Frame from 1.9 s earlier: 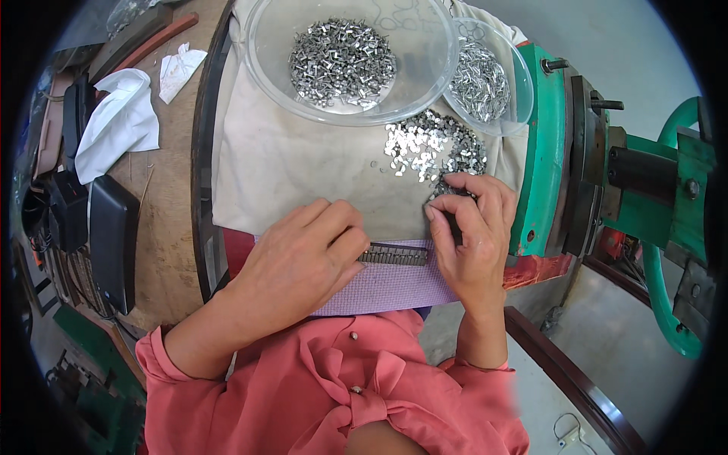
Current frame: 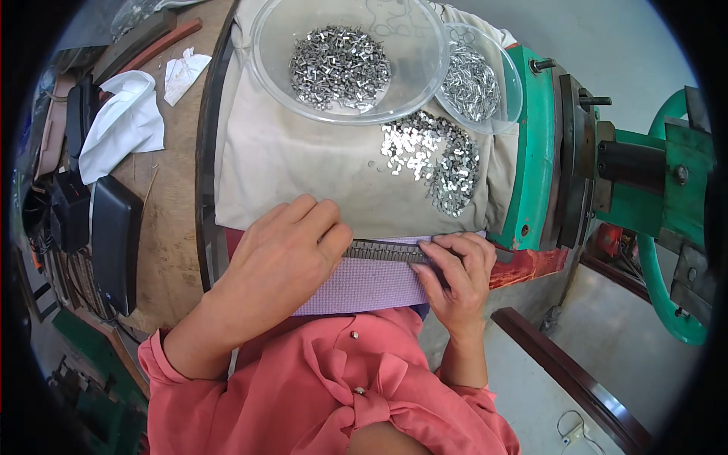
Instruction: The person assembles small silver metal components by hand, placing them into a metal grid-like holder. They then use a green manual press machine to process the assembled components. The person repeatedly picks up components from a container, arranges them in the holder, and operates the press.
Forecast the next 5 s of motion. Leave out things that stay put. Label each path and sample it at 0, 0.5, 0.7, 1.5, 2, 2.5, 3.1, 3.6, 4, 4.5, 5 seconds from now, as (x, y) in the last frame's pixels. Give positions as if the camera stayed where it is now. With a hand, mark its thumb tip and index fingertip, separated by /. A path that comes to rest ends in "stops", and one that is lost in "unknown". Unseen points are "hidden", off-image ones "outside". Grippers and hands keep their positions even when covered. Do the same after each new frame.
metal link strip: (382, 250) (379, 253) (379, 255) (372, 230) (373, 231) (377, 226) (377, 227) (372, 228) stops
left hand: (331, 262)/(334, 242) (328, 262)/(334, 242) (330, 261)/(335, 242) (321, 238)/(326, 211) (322, 238)/(328, 211) (317, 235)/(332, 222) (327, 227)/(335, 218) (328, 237)/(329, 215) (324, 242)/(331, 213) (320, 241)/(331, 214) (316, 239)/(328, 211)
right hand: (414, 267)/(428, 245) (414, 270)/(425, 253) (414, 271)/(425, 255) (409, 248)/(420, 231) stops

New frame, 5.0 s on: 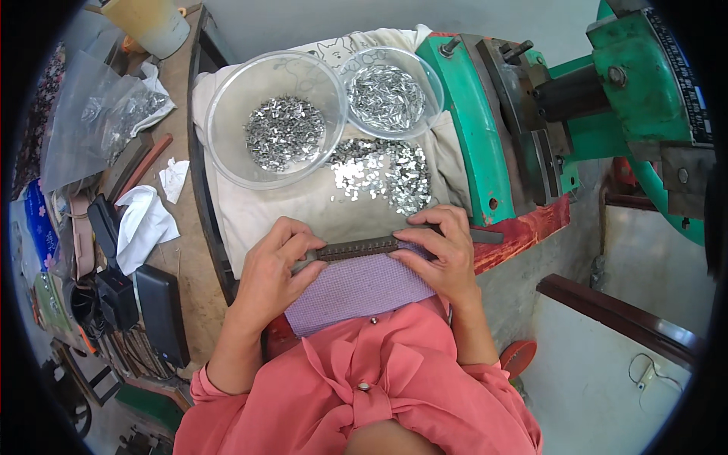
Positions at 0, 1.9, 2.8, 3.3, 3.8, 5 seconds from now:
right hand: (396, 256)/(401, 235) (383, 258)/(388, 230) (371, 257)/(370, 249) (405, 217)/(409, 204) (422, 119)/(423, 112) (388, 113)/(385, 103)

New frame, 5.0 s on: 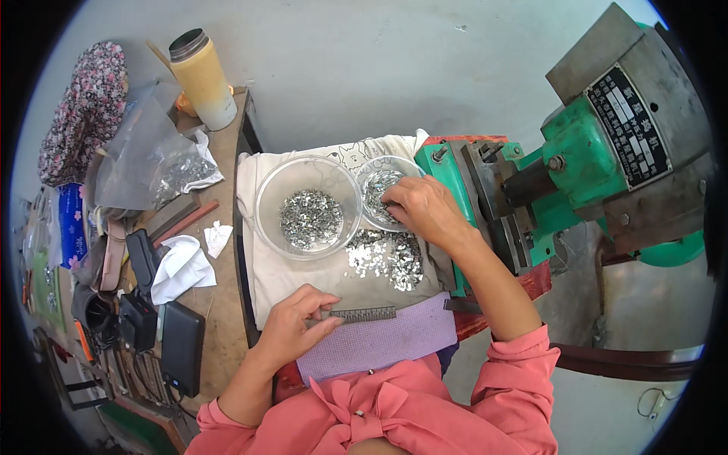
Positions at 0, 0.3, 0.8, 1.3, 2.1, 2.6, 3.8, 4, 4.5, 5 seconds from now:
small clear plastic bowl of metal pins: (388, 193) (388, 193) (387, 194) (389, 201) (423, 253) (379, 323) (390, 330) (383, 341) (383, 342) (386, 333)
left hand: (336, 326)/(336, 302) (342, 325)/(342, 306) (352, 308)/(352, 298) (366, 307)/(368, 300) (371, 322)/(355, 271) (338, 323)/(354, 276) (323, 276)/(376, 277) (320, 277)/(373, 275) (309, 277)/(361, 273) (303, 276)/(354, 270)
right hand: (392, 207)/(389, 199) (391, 205)/(391, 201) (393, 170)/(390, 155) (392, 173)/(406, 170) (459, 230)/(448, 234) (435, 324)/(402, 281) (450, 302)/(408, 280) (444, 310)/(400, 285) (440, 311)/(399, 288) (437, 304)/(400, 282)

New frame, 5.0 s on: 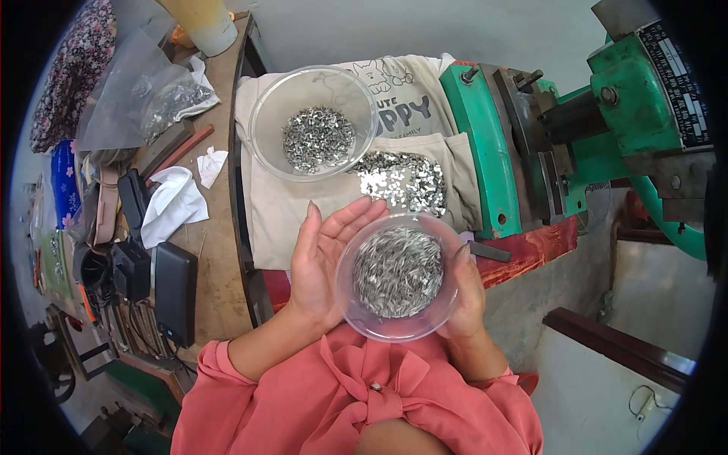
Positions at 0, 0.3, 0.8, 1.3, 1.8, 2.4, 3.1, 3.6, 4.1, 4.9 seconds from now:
small clear plastic bowl of metal pins: (399, 275) (393, 272) (378, 274) (377, 275) (378, 266) (372, 269) (382, 254) (383, 253) (380, 260) (379, 257)
right hand: (462, 244)/(418, 215) (462, 240)/(413, 211) (446, 244)/(395, 213) (442, 245)/(396, 215) (445, 241)/(398, 211) (438, 244)/(392, 213) (448, 230)/(404, 200) (452, 228)/(410, 198) (446, 230)/(400, 204) (449, 229)/(402, 201)

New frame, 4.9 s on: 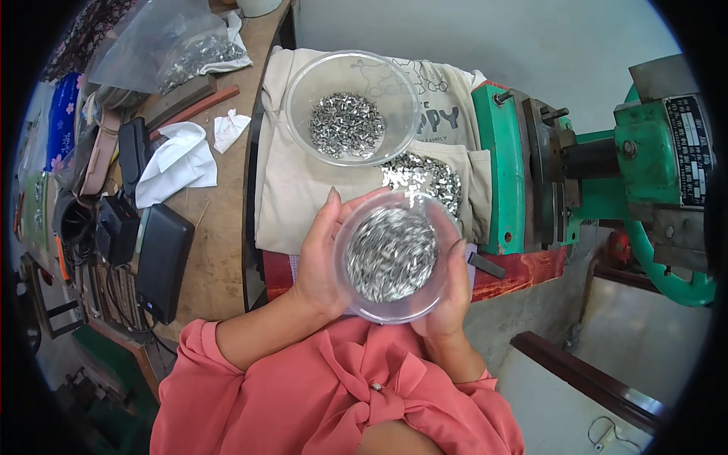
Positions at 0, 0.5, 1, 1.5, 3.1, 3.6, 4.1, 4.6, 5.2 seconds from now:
small clear plastic bowl of metal pins: (392, 256) (390, 257) (386, 260) (385, 265) (452, 234) (459, 239) (447, 247) (439, 254) (440, 250)
right hand: (467, 239)/(421, 204) (463, 238)/(417, 204) (460, 242)/(414, 207) (458, 245)/(414, 210) (508, 251)/(484, 204) (520, 256)/(496, 207) (512, 255)/(483, 210) (507, 254)/(471, 211) (507, 250)/(472, 208)

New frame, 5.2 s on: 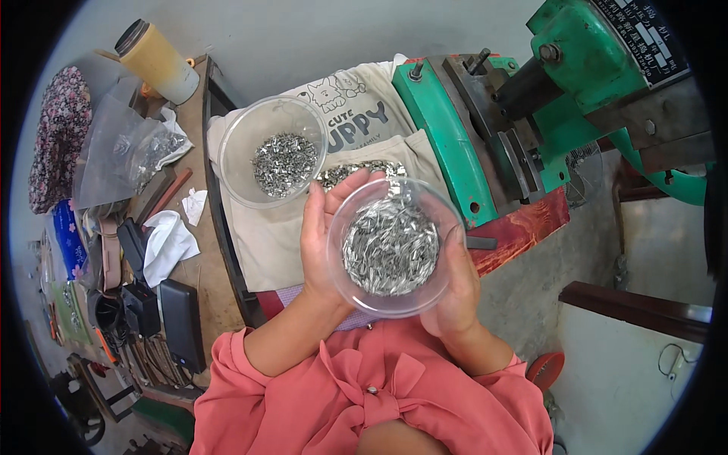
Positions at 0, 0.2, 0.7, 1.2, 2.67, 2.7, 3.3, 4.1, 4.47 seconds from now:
small clear plastic bowl of metal pins: (394, 247) (389, 250) (394, 244) (399, 241) (394, 250) (397, 243) (394, 242) (401, 229) (408, 249)
left hand: (307, 181)/(366, 172) (309, 184)/(365, 174) (311, 184)/(366, 174) (306, 182)/(365, 173) (312, 185)/(370, 175) (312, 185)/(369, 175) (315, 187)/(369, 177) (363, 220)/(377, 174) (374, 217)/(403, 185)
right hand: (462, 224)/(419, 194) (456, 228)/(413, 198) (456, 225)/(419, 192) (474, 217)/(424, 187) (461, 219)/(419, 190) (463, 217)/(420, 189) (458, 218)/(416, 190) (481, 258)/(449, 205) (492, 221)/(441, 176)

